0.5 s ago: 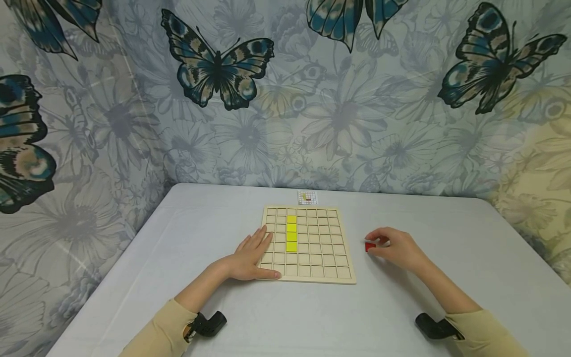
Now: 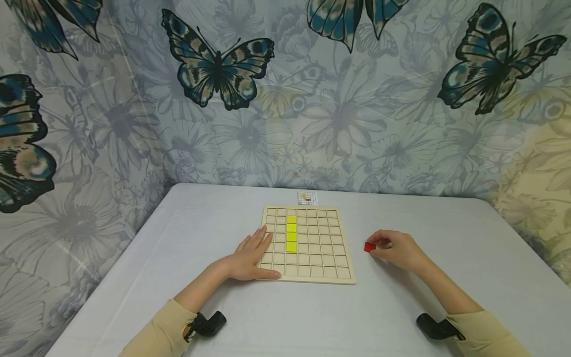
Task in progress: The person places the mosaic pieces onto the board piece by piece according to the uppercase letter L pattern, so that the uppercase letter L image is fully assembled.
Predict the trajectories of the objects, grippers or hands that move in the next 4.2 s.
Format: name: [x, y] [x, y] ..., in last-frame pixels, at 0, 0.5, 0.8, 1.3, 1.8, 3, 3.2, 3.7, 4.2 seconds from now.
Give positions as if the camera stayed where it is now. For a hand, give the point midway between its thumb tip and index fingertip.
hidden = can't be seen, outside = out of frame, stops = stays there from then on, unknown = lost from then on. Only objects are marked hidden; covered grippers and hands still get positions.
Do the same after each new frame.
red square mosaic tile: [369, 247] [367, 245] [358, 242] [341, 240] [325, 240] [304, 246] stops
right hand: [378, 250] [376, 246] [366, 243] [350, 241] [333, 242] [312, 249] [311, 249] [316, 243] [334, 234]

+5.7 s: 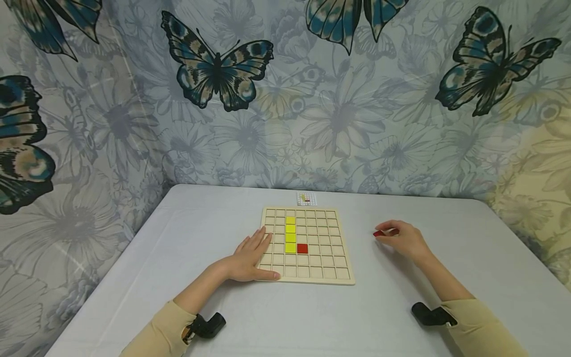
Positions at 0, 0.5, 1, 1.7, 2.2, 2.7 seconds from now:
red square mosaic tile: [379, 234] [379, 235] [377, 235] [350, 239] [328, 244] [318, 247]
right hand: [385, 235] [386, 237] [385, 237] [357, 240] [335, 245] [325, 249]

